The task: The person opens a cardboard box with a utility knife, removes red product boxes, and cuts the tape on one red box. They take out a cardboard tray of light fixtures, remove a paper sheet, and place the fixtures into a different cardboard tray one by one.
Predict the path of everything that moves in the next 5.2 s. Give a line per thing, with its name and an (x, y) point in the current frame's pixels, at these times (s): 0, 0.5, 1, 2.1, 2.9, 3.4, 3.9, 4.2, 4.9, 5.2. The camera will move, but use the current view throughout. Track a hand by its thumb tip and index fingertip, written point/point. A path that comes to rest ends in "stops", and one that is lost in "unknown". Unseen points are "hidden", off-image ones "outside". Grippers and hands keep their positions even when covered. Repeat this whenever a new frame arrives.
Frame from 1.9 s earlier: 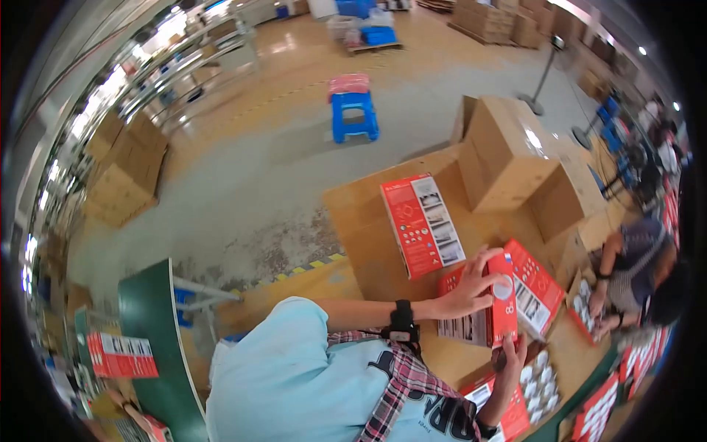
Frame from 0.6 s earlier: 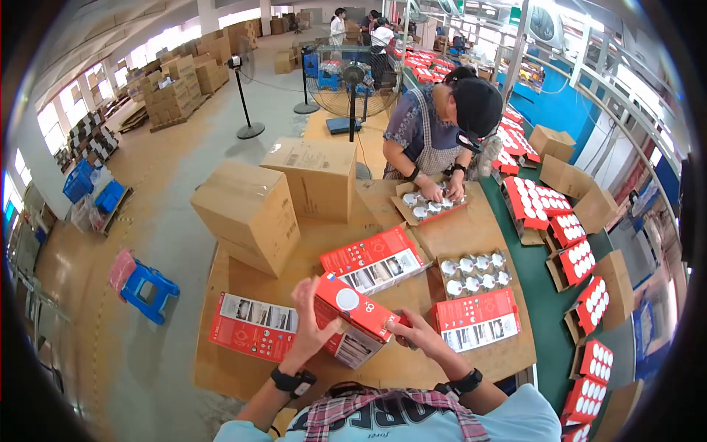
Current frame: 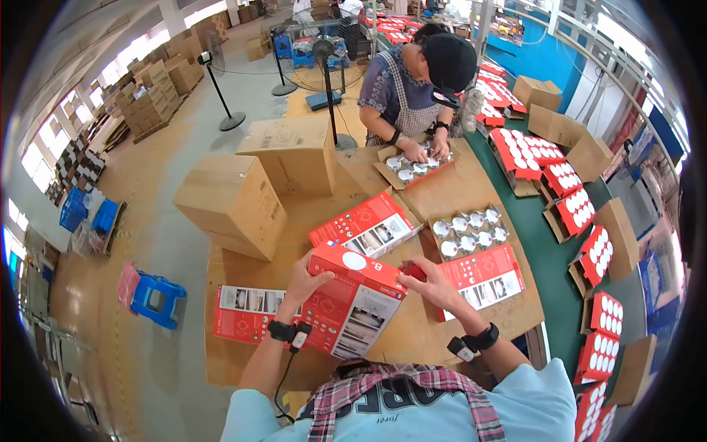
red product box: (349, 303) (331, 329) (319, 357) (314, 349) (320, 348) (322, 354) (321, 358) (336, 371) (325, 369) (327, 367)
red product box: (254, 315) (254, 315) (254, 315) (254, 315) (254, 315) (254, 315) (254, 315) (254, 315) (249, 288) (248, 285)
red utility knife: (411, 271) (373, 298) (361, 333) (354, 330) (360, 328) (384, 317) (375, 322) (371, 341) (371, 333) (370, 330)
left hand: (334, 274)/(326, 250) (324, 290)/(317, 271) (317, 323)/(310, 307) (320, 314)/(316, 304) (329, 306)/(322, 304) (334, 300)/(325, 301) (342, 301)/(330, 308) (352, 319)/(344, 326) (263, 307)/(238, 302) (338, 321)/(331, 311)
right hand: (399, 279)/(402, 269) (359, 315)/(363, 295) (348, 354)/(350, 330) (351, 345)/(347, 328) (354, 337)/(354, 323) (377, 321)/(368, 319) (368, 326)/(370, 325) (363, 349)/(368, 344) (361, 336)/(364, 338) (365, 334)/(366, 333)

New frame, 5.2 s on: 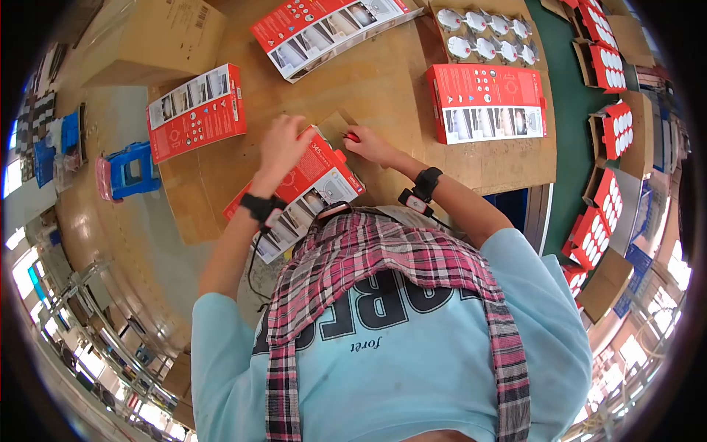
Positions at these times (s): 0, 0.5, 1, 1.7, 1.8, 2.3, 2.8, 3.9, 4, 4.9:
red product box: (300, 193) (301, 194) (309, 198) (295, 192) (294, 192) (294, 188) (288, 184) (286, 186) (284, 189) (271, 180)
red utility knife: (351, 137) (354, 138) (356, 136) (358, 154) (358, 167) (376, 184) (356, 144) (357, 150) (365, 140) (408, 83)
cardboard tray of light fixtures: hidden hidden hidden hidden hidden hidden hidden (334, 143) (333, 149) (347, 112)
left hand: (305, 131)/(295, 118) (325, 131)/(320, 122) (348, 135)/(332, 134) (328, 184)/(334, 168) (328, 183)/(334, 168) (328, 171)/(333, 165) (328, 155)/(328, 151) (306, 114)/(305, 117) (302, 115)/(300, 121) (286, 125)/(274, 115)
right hand: (345, 143)/(346, 140) (350, 148)/(347, 136) (348, 146)/(349, 139) (363, 163)/(353, 155) (366, 172)/(353, 165) (383, 185)/(376, 184) (354, 152)/(353, 142) (352, 154)/(352, 147) (360, 145)/(362, 138) (401, 85)/(409, 86)

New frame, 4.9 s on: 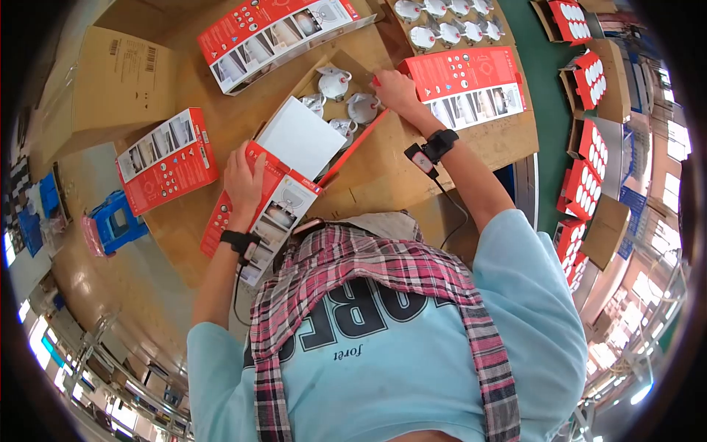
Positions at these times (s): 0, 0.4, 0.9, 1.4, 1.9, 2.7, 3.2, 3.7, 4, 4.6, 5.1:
red product box: (261, 214) (243, 238) (238, 255) (236, 257) (233, 260) (231, 261) (233, 249) stops
red utility knife: (377, 82) (375, 112) (378, 71) (327, 110) (315, 162) (272, 221) (339, 160) (358, 165) (367, 160) (368, 146) (368, 148)
cardboard tray of light fixtures: (320, 124) (313, 152) (315, 111) (307, 118) (307, 118) (307, 118) (304, 124) (316, 122) (322, 119) (324, 115) (325, 114)
white paper sheet: (300, 137) (291, 169) (290, 131) (284, 133) (279, 191) (264, 212) (256, 222) stops
left hand: (262, 154)/(248, 145) (254, 176)/(240, 164) (241, 194)/(229, 182) (233, 187)/(228, 183) (222, 199)/(220, 198) (228, 194)/(227, 193) (238, 160)/(238, 153) (250, 141)/(248, 139) (286, 119)/(287, 113) (303, 93)/(307, 85) (304, 94)/(308, 86)
right hand: (371, 86)/(378, 84) (371, 115)/(381, 113) (372, 75)/(376, 75) (317, 121)/(324, 107) (305, 170)/(305, 160) (270, 229)/(275, 218) (319, 160)/(337, 158) (342, 162)/(358, 153) (349, 149)/(367, 141) (355, 136)/(368, 130) (358, 137)/(367, 134)

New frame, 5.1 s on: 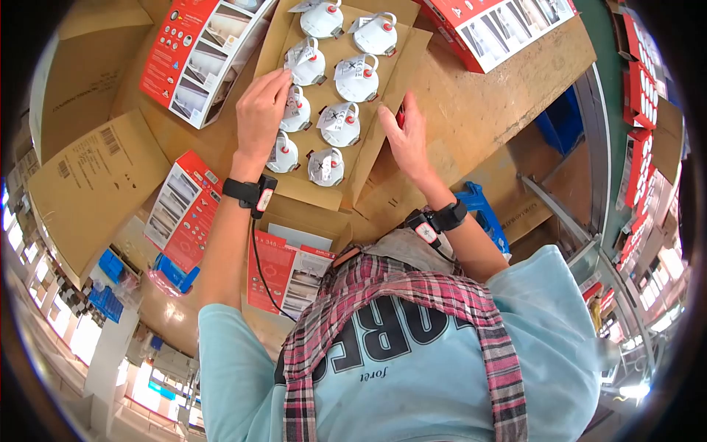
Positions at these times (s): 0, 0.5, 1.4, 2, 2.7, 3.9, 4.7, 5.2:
red utility knife: (400, 116) (402, 119) (403, 121) (403, 120) (421, 57) hidden hidden hidden
left hand: (287, 83)/(288, 72) (288, 40)/(291, 29) (306, 34)/(308, 23) (306, 34)/(308, 23) (362, 47)/(361, 42) (329, 81)/(332, 73) (344, 98)/(346, 89) (343, 98)/(345, 88)
right hand: (382, 109)/(393, 97) (384, 109)/(394, 96) (385, 112)/(394, 98) (385, 113)/(394, 98) (395, 52)/(417, 45) (391, 49)/(410, 48) stops

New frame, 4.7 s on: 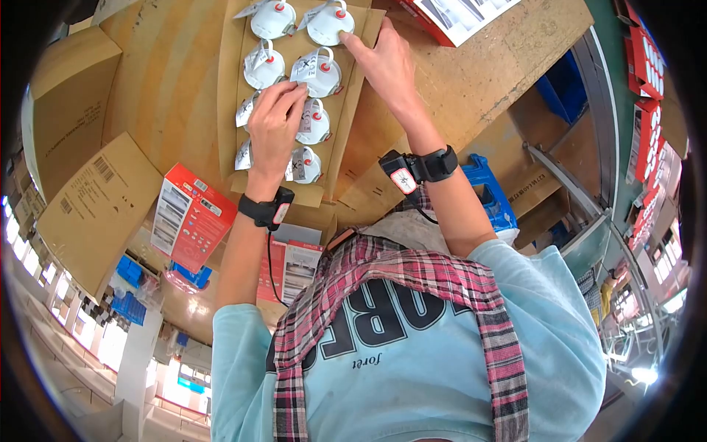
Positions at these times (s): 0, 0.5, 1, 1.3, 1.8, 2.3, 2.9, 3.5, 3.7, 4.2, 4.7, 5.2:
red utility knife: hidden hidden hidden hidden hidden hidden (357, 121) (356, 125) (370, 141) (326, 187) (323, 163) (330, 177)
cardboard tray of light fixtures: (287, 94) (287, 94) (287, 94) (287, 94) (287, 94) (287, 94) (288, 101) (288, 104) (288, 110) stops
left hand: (302, 98)/(302, 88) (302, 97)/(302, 86) (304, 99)/(300, 93) (305, 99)/(301, 93) (304, 97)/(300, 94) (300, 96)/(297, 92) (289, 148)/(287, 138) (268, 172)/(265, 163) (275, 196)/(274, 188) (280, 189)/(282, 177) (286, 186)/(283, 176) (291, 184)/(288, 175)
right hand: (345, 38)/(368, 33) (345, 38)/(369, 34) (346, 37)/(369, 32) (344, 41)/(371, 36) (326, 88)/(357, 79) (328, 87)/(357, 79) (326, 135)/(353, 113) (329, 135)/(348, 110) (342, 146)/(355, 123) (316, 187)/(302, 168) (319, 162)/(308, 140) (320, 177)/(334, 172)

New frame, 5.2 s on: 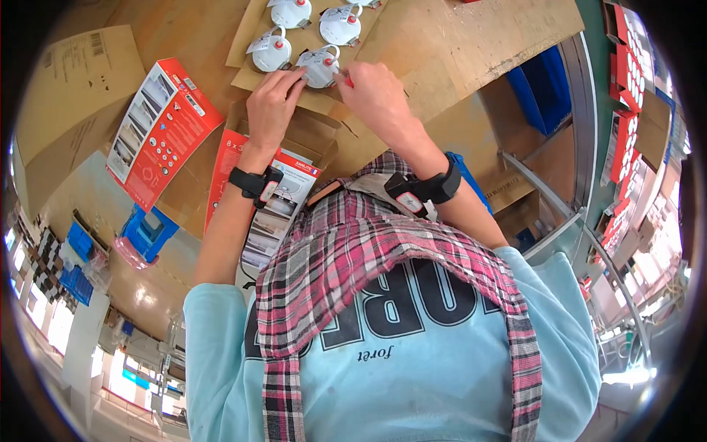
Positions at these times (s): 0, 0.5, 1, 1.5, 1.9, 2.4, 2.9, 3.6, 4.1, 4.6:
red utility knife: (348, 82) (363, 87) (366, 89) (366, 88) (367, 88) (366, 89) (430, 60) hidden hidden hidden
cardboard tray of light fixtures: (315, 22) (315, 22) (315, 22) (315, 22) (315, 22) (315, 22) (315, 22) outside outside outside
left hand: (303, 82)/(303, 71) (302, 82)/(301, 74) (252, 72)/(251, 63) (256, 70)/(255, 61) (256, 69)/(255, 61) (255, 67)/(254, 60) (214, 88)/(210, 72) (242, 28)/(237, 30) (262, 3)/(259, 4) outside
right hand: (340, 78)/(352, 79) (351, 84)/(352, 82) (354, 83)/(353, 81) (353, 83)/(353, 80) (354, 83)/(355, 80) (354, 82)/(355, 79) (419, 46)/(423, 44) outside unknown

